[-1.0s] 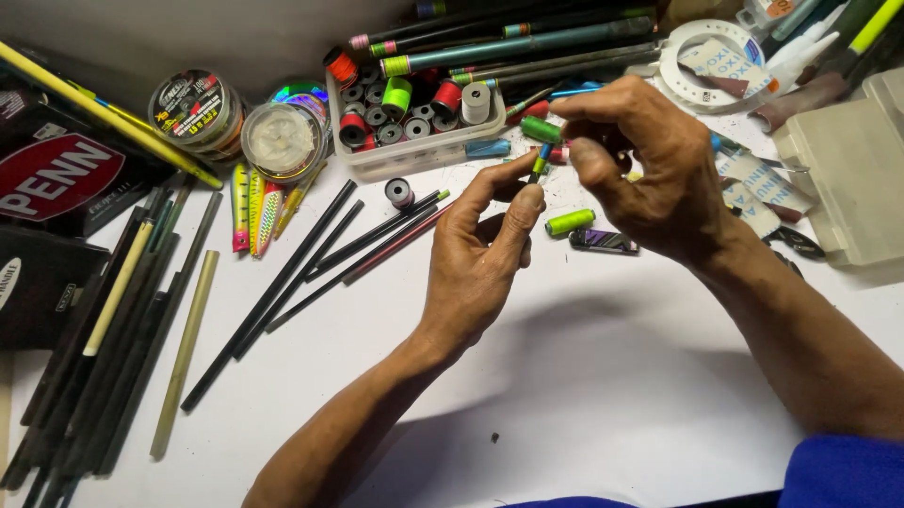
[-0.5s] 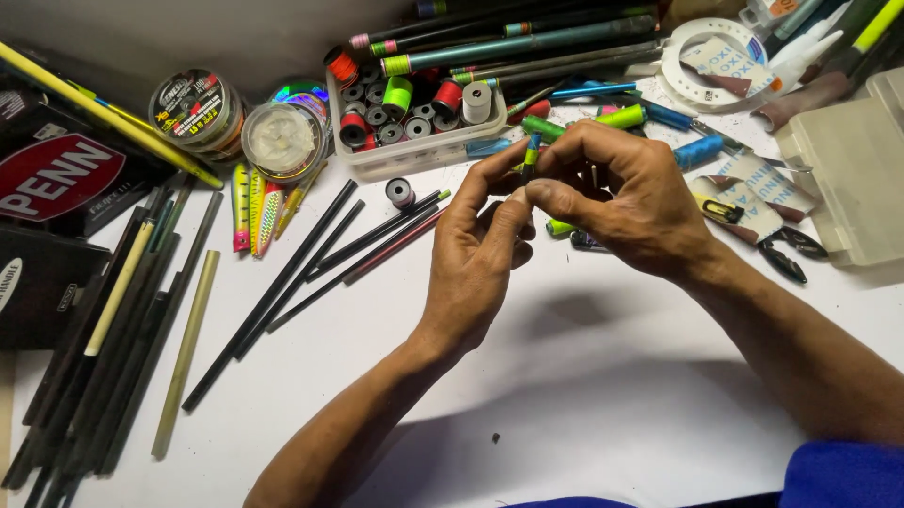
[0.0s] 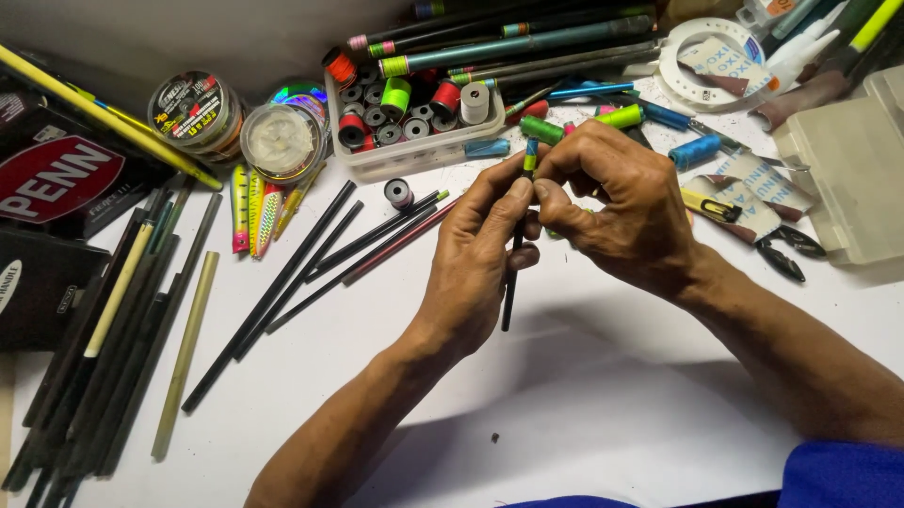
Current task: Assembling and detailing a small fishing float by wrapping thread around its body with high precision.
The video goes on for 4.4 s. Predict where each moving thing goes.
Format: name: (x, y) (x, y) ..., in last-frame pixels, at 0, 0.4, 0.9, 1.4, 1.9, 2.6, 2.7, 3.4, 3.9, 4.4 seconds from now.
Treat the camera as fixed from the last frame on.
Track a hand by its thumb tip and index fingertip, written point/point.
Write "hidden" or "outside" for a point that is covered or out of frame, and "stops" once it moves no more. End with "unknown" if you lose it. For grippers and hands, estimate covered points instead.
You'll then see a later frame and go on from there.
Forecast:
left hand: (524, 188)/(539, 158) (522, 187)/(535, 158) (534, 193)/(558, 172) (543, 196)/(564, 207) (547, 205)/(572, 190) (535, 197)/(558, 169) (535, 198)/(556, 167) (536, 200)/(550, 164) (536, 195)/(545, 163) (541, 202)/(550, 162)
right hand: (543, 177)/(551, 185) (531, 181)/(540, 182) (560, 149)/(545, 126) (541, 169)/(541, 152) (546, 163)/(555, 160) (546, 171)/(549, 142) (539, 178)/(547, 144) (542, 171)/(546, 147) (567, 159)/(548, 132) (546, 176)/(548, 136)

